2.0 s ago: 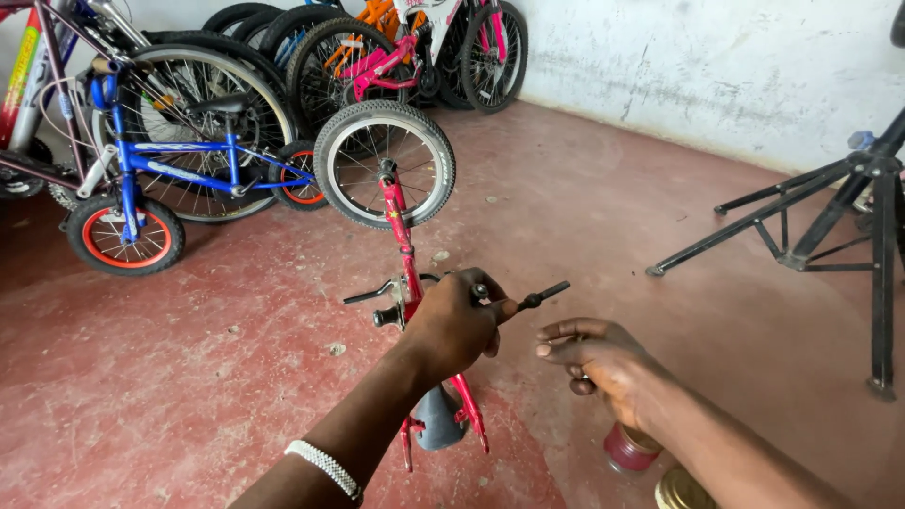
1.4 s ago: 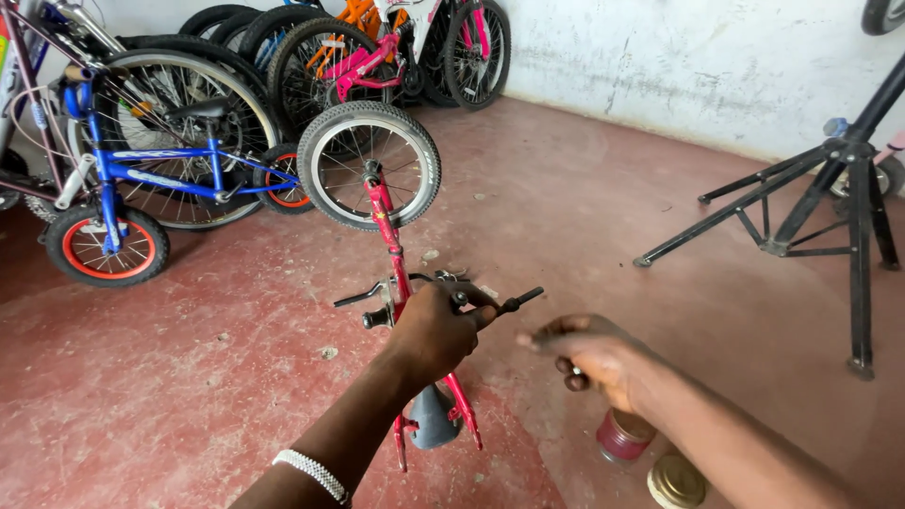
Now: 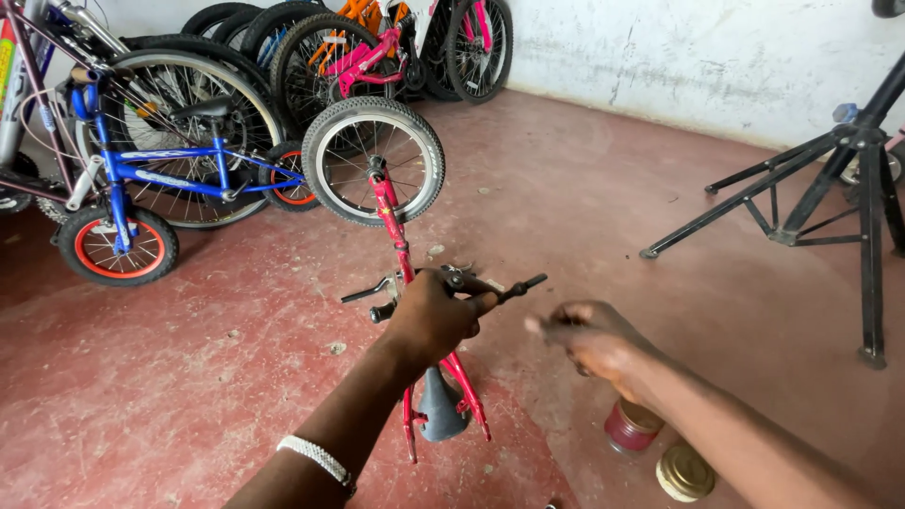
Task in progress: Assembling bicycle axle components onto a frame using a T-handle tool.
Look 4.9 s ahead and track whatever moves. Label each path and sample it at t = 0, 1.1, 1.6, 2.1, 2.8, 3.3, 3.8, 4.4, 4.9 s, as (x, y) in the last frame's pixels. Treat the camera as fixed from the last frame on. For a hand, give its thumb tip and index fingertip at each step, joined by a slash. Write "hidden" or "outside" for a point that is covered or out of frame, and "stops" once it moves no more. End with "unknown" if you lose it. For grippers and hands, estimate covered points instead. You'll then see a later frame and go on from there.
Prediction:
black threaded axle rod: (506, 294) (501, 300) (513, 302) (509, 298) (513, 312) (511, 315) (507, 312) (502, 315) (498, 310)
handful of metal nuts and washers: hidden hidden (596, 385) (584, 364) (574, 341) (568, 353) (568, 349) (581, 333) (582, 333)
black cone nut: (519, 288) (519, 291) (533, 293) (529, 289) (542, 303) (539, 305) (536, 302) (533, 302) (531, 295)
left hand: (502, 301)/(492, 299) (496, 306)/(487, 302) (508, 306)/(497, 302) (502, 301)/(490, 297) (509, 313)/(501, 305) (505, 319)/(496, 315) (502, 315)/(493, 311) (493, 321)/(488, 320) (487, 314)/(485, 311)
right hand: (532, 322)/(546, 343) (535, 344)/(550, 364) (544, 346)/(556, 356) (539, 330)/(546, 331) (537, 290)/(542, 310) (537, 295)/(539, 322) (535, 309)/(538, 322) (540, 334)/(552, 344) (543, 322)/(554, 346)

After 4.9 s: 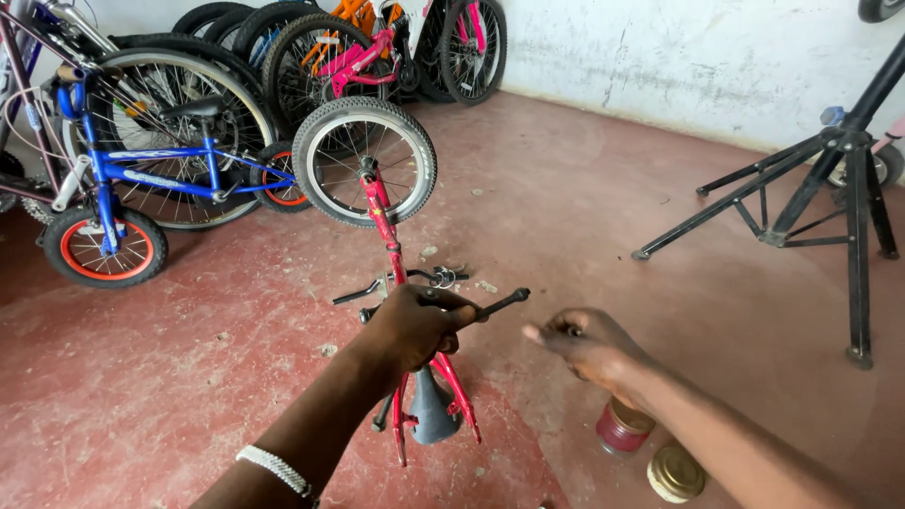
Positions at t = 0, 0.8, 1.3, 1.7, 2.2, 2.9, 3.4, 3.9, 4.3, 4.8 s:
black threaded axle rod: (488, 310) (506, 321) (510, 334) (503, 335) (503, 323) (498, 321) (500, 316) stops
black cone nut: (520, 294) (546, 308) (540, 313) (537, 313) (534, 313) (534, 306) (539, 302) hidden hidden hidden
left hand: (476, 313)/(475, 310) (484, 321)/(485, 323) (495, 348)/(480, 349) (493, 376)/(482, 341) (480, 334)/(480, 326) (490, 336)/(481, 330) (492, 331)/(479, 327) (488, 331)/(477, 328) stops
right hand: (533, 321)/(544, 345) (545, 272)/(533, 312) (532, 301)/(534, 311) (538, 296)/(540, 306) (534, 303)/(529, 301) (532, 299)/(534, 305) (534, 291)/(534, 302) (537, 302)/(537, 299) (536, 295)/(539, 298) (535, 294)/(540, 295)

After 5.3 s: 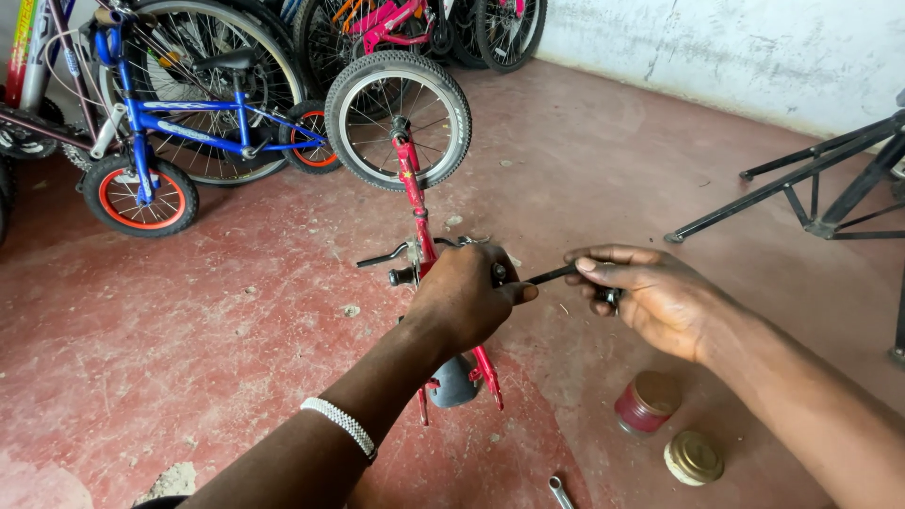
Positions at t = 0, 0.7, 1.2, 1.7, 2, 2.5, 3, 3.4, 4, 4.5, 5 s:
left hand: (528, 294)/(511, 291) (534, 296)/(517, 294) (532, 294)/(517, 292) (537, 298)/(519, 294) (537, 294)/(521, 293) (542, 311)/(528, 299) (537, 311)/(517, 296) (533, 301)/(528, 304) (536, 308)/(521, 293) (525, 290)/(524, 292) (524, 295)/(518, 302)
right hand: (579, 265)/(573, 263) (596, 224)/(587, 276) (578, 261)/(577, 284) (584, 277)/(572, 259) (586, 262)/(583, 272) (579, 256)/(584, 277) (578, 266)/(579, 266) (587, 265)/(589, 271) (587, 261)/(588, 268) (589, 266)/(584, 262) (605, 268)/(592, 258)

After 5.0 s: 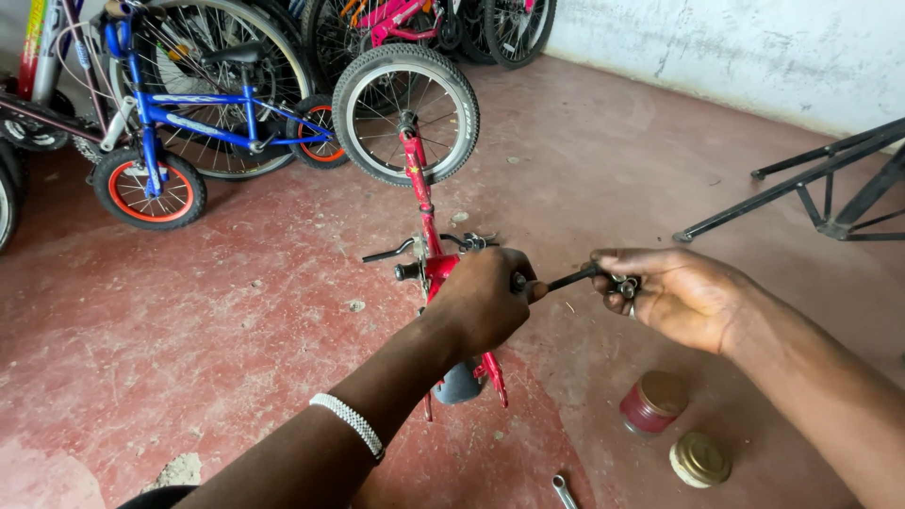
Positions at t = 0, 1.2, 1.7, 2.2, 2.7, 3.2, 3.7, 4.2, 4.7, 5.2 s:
black cone nut: (591, 269) hidden hidden hidden hidden hidden hidden hidden hidden (617, 260)
left hand: (530, 290)/(523, 297) (531, 287)/(528, 291) (528, 288)/(527, 296) (525, 291)/(527, 299) (528, 290)/(530, 299) (531, 301)/(530, 308) (530, 309)/(520, 292) (533, 304)/(523, 291) (529, 294)/(523, 299) (518, 284)/(523, 306)
right hand: (612, 263)/(599, 253) (599, 263)/(605, 255) (595, 261)/(602, 257) (596, 255)/(594, 260) (601, 252)/(600, 252) (590, 266)/(591, 268) (593, 264)/(590, 266) (599, 264)/(594, 263) (605, 258)/(596, 258) (626, 248)/(615, 253)

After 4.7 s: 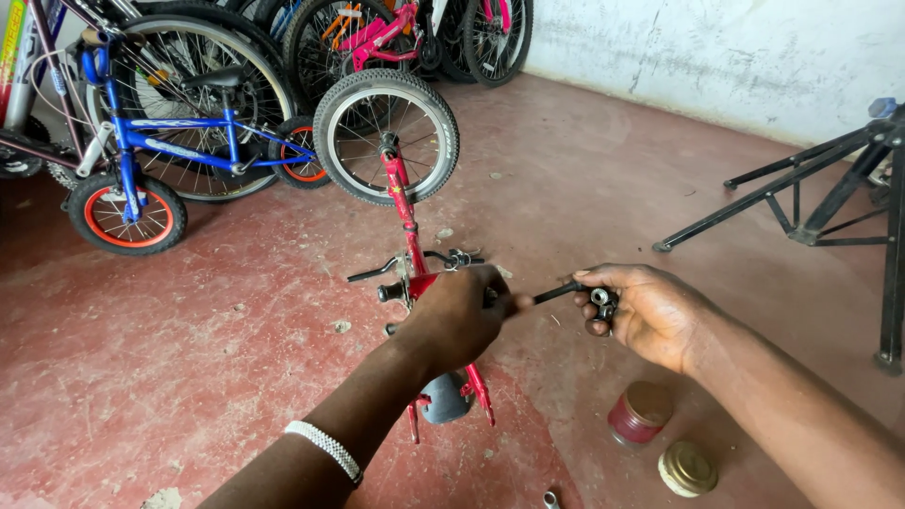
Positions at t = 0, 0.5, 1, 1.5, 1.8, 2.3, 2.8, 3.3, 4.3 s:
black threaded axle rod: (540, 297) (526, 292) (552, 300) (579, 213) (646, 275) (693, 334) (758, 299) hidden hidden
black axle rod with end nut: hidden hidden (477, 379) (521, 386) (542, 390) (577, 396) (609, 343) (441, 249) (480, 376)
handful of metal nuts and washers: (604, 303) (616, 296) (599, 297) (674, 188) (707, 252) (738, 309) (729, 260) (716, 190) hidden
left hand: (512, 314)/(506, 319) (501, 304)/(507, 325) (543, 301)/(548, 327) (524, 265)/(521, 293) (633, 341)/(607, 343) (704, 383)/(679, 374) (755, 382)/(742, 353) (459, 268)/(491, 241) (486, 323)/(499, 309)
right hand: (585, 276)/(576, 275) (604, 264)/(595, 270) (587, 257)/(585, 282) (650, 159)/(627, 171) (666, 229)/(656, 253) (701, 292)/(697, 313) (770, 276)/(788, 296) (674, 148)/(673, 188) (576, 335)/(558, 352)

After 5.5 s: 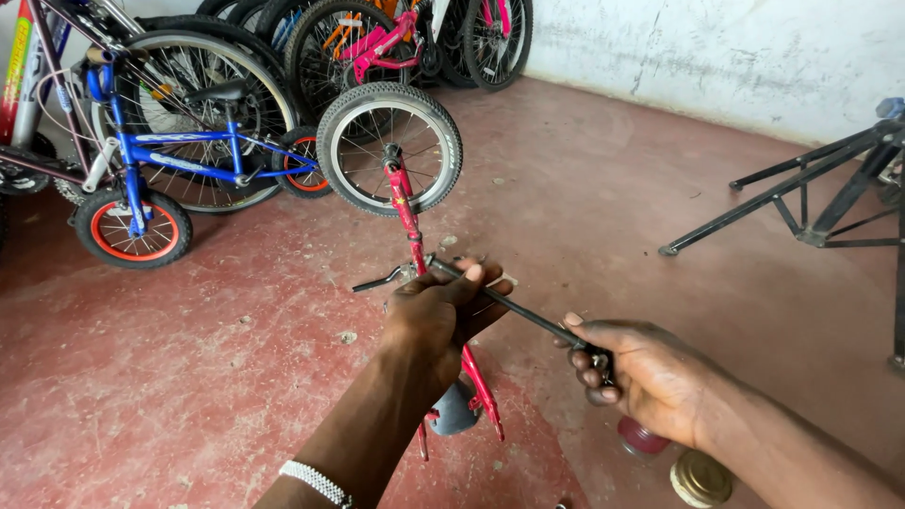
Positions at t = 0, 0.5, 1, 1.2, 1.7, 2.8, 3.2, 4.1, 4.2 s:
black axle rod with end nut: (512, 307) (509, 304) (466, 333) (467, 309) (460, 289) (471, 289) (496, 284) (529, 302) (528, 298)
handful of metal nuts and washers: (602, 368) (600, 361) (601, 354) (597, 359) (593, 350) hidden hidden (627, 323) (625, 313)
left hand: (468, 272)/(462, 271) (478, 288)/(478, 266) (459, 265)/(472, 266) (430, 254)/(465, 249) (399, 248)/(433, 242) (403, 246)/(441, 240) (421, 242)/(459, 249) (511, 312)/(520, 301) (505, 307)/(514, 297)
right hand: (575, 325)/(571, 342) (579, 315)/(574, 329) (585, 314)/(576, 332) (595, 319)/(571, 335) (576, 307)/(545, 319) (559, 322)/(547, 303) (562, 313)/(551, 304) (589, 289)/(581, 294) (593, 282)/(573, 287)

